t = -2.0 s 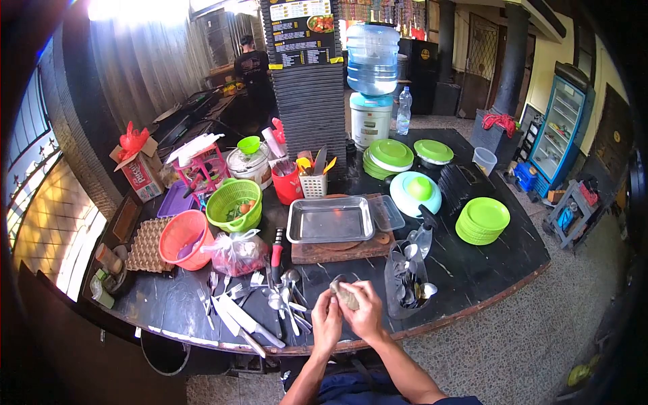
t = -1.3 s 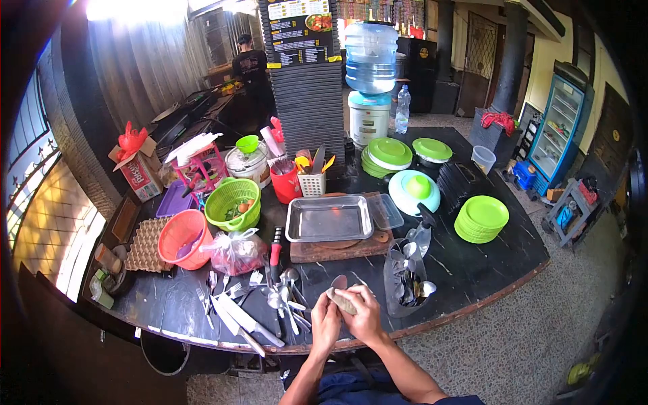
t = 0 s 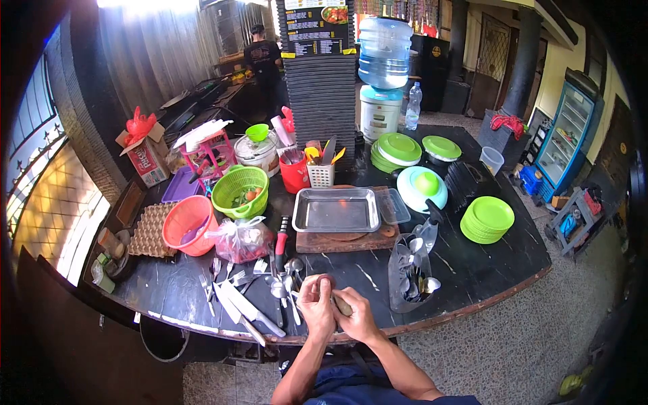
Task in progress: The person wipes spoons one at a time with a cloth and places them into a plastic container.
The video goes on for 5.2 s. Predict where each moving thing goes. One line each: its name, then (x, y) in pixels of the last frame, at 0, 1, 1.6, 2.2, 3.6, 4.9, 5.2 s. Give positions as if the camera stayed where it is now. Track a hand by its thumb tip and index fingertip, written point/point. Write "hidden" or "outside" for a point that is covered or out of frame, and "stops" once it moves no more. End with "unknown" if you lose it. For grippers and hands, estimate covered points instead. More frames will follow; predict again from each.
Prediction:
grey-brown cloth: (341, 305) (351, 289) (349, 307) hidden (349, 308) (340, 283) (345, 275)
metal spoon: (328, 285) (337, 268) (333, 273) (414, 255) hidden hidden hidden
left hand: (326, 280)/(325, 278) (336, 262)/(334, 268) (314, 250)/(312, 258) (408, 255)/(411, 252) (296, 248)/(296, 244) (328, 277)/(336, 273) (335, 282)/(342, 282)
right hand: (333, 304)/(332, 288) (348, 290)/(345, 273) (349, 310)/(343, 295) (350, 310)/(351, 306) (348, 311)/(345, 298) (337, 283)/(333, 268) (341, 276)/(339, 262)

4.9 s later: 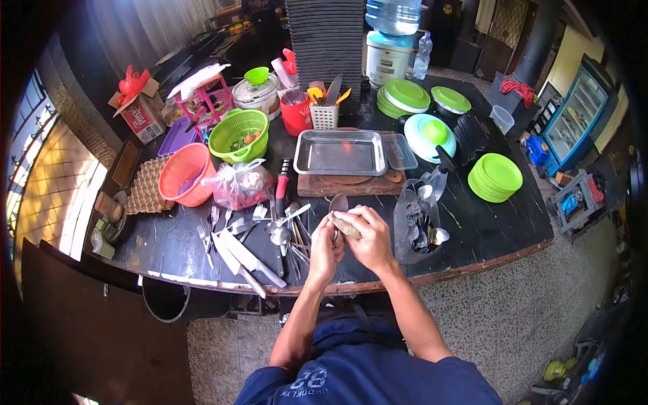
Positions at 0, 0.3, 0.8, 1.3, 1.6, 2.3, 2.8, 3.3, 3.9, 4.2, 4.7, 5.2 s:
grey-brown cloth: (346, 227) (352, 218) (368, 205) (361, 233) (348, 250) (365, 226) (367, 215) (351, 250) (374, 218) (365, 233) (359, 256) (362, 265)
metal spoon: (337, 210) (339, 221) (345, 222) (342, 222) (333, 216) (347, 217) (338, 215) (335, 215) (358, 224) (345, 216) (359, 181) (415, 207)
left hand: (333, 221)/(341, 217) (340, 227)/(348, 226) (343, 227)/(349, 238) (341, 222)/(334, 214) (331, 212)/(333, 205) (347, 219)/(354, 222) (336, 214)/(337, 218) (334, 212)/(334, 211) (358, 227)/(359, 225) (344, 216)/(347, 218) (357, 179)/(355, 179) (409, 206)/(415, 199)
right hand: (343, 228)/(339, 211) (347, 219)/(346, 203) (359, 200)/(364, 191) (345, 228)/(347, 219) (333, 251)/(335, 239) (354, 226)/(357, 210) (363, 210)/(361, 203) (340, 252)/(344, 239) (369, 216)/(375, 203) (351, 230)/(355, 218) (350, 256)/(355, 244) (352, 263)/(357, 252)

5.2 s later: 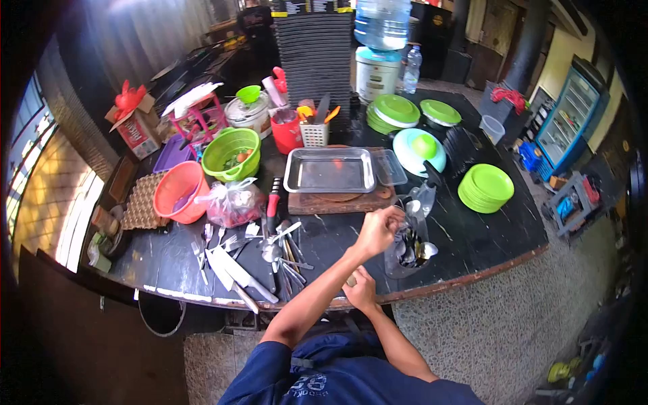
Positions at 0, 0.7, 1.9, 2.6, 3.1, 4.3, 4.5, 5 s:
grey-brown cloth: (351, 280) (344, 276) (348, 243) (337, 254) (344, 227) (348, 230) (358, 221) (342, 236)
metal spoon: hidden hidden (331, 245) (315, 223) (332, 232) (332, 236) (339, 238) (331, 240)
left hand: (396, 222)/(401, 215) (262, 245)/(251, 241) (328, 226)/(327, 222) (314, 222)/(316, 215) (336, 244)/(341, 232) (330, 239)/(338, 236) (339, 243)/(344, 245) (331, 241)/(322, 234)
right hand: (342, 279)/(346, 268) (339, 278)/(342, 267) (333, 244)/(339, 233) (331, 252)/(338, 241) (338, 233)/(330, 217) (343, 232)/(339, 217) (345, 220)/(350, 209) (334, 238)/(334, 230)

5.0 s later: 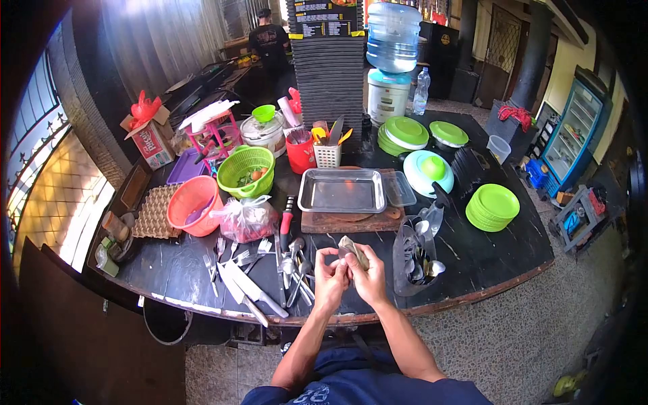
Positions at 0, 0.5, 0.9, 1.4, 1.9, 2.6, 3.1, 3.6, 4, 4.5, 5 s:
grey-brown cloth: (355, 253) (351, 278) (349, 299) (370, 275) (379, 258) (360, 264) (361, 269) (359, 254) (346, 280) (359, 277) (353, 285)
metal spoon: (344, 257) (336, 258) (324, 261) (337, 263) (359, 267) (349, 267) (336, 261) (346, 264) (330, 263) (343, 261) (334, 266)
left hand: (344, 258)/(336, 251) (337, 254)/(337, 249) (321, 254)/(322, 255) (334, 261)/(334, 246) (359, 270)/(363, 257) (350, 268)/(357, 262) (334, 260)/(335, 246) (349, 263)/(351, 267) (328, 254)/(331, 264) (339, 255)/(343, 253) (325, 249)/(329, 249)
right hand: (348, 255)/(347, 248) (339, 278)/(345, 266) (336, 300)/(340, 289) (359, 276)/(365, 266) (369, 253)/(378, 243) (353, 270)/(352, 253) (353, 270)/(359, 255) (353, 253)/(355, 244) (335, 281)/(335, 274) (350, 280)/(357, 266) (346, 288)/(350, 277)

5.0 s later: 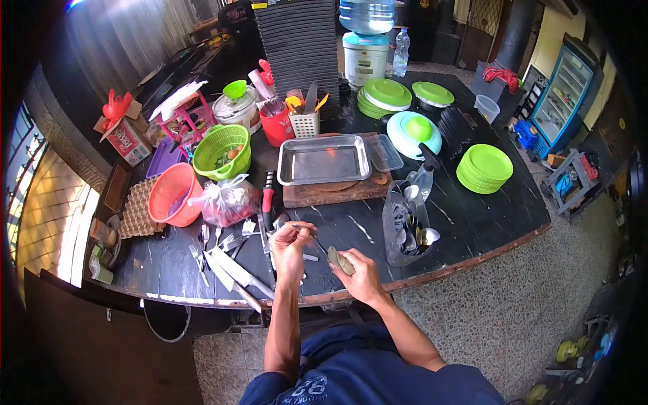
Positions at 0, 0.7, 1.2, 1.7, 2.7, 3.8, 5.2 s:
grey-brown cloth: (341, 262) (350, 261) (349, 261) (348, 260) (342, 236) (337, 255) (337, 232)
metal spoon: (318, 243) (378, 193) hidden hidden hidden hidden hidden
metal spoon: hidden hidden hidden (280, 231) (329, 239) (319, 239) (322, 238)
left hand: (307, 226)/(310, 225) (371, 188)/(382, 185) (355, 220)/(359, 207) (291, 243)/(287, 241) (331, 248)/(336, 244) (316, 238)/(317, 234) (323, 241)/(325, 233)
right hand: (334, 266)/(338, 254) (344, 263)/(349, 253) (344, 263)/(348, 254) (344, 261)/(348, 253) (337, 241)/(333, 229) (324, 255)/(327, 244) (330, 233)/(330, 217)

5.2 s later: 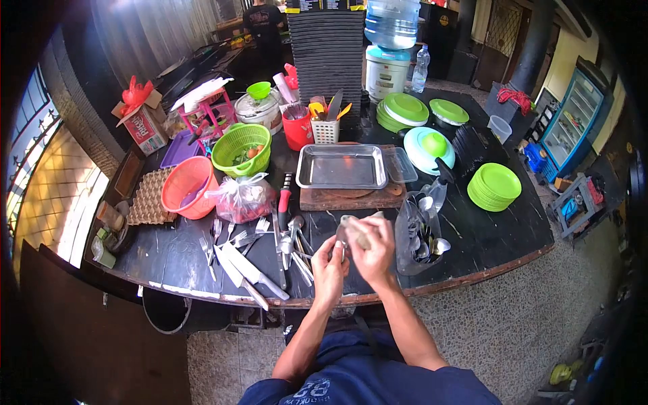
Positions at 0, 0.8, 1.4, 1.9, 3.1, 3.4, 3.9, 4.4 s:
grey-brown cloth: (357, 233) (350, 250) (346, 269) (363, 269) (361, 269) (362, 270) (364, 269) (349, 260)
metal spoon: (341, 239) (333, 245) (331, 252) (360, 198) hidden hidden hidden hidden
metal spoon: hidden hidden hidden hidden (296, 227) (302, 219) (329, 217) (331, 237)
left hand: (342, 242)/(344, 234) (337, 244)/(326, 229) (324, 241)/(323, 239) (355, 195)/(354, 189) (294, 237)/(289, 232) (298, 229)/(294, 225) (329, 226)/(326, 223) (329, 254)/(327, 244)
right hand: (350, 234)/(353, 218) (339, 251)/(345, 238) (333, 269)/(340, 257) (357, 270)/(362, 262) (355, 270)/(361, 263) (356, 271)/(361, 263) (357, 270)/(363, 263) (345, 263)/(346, 251)

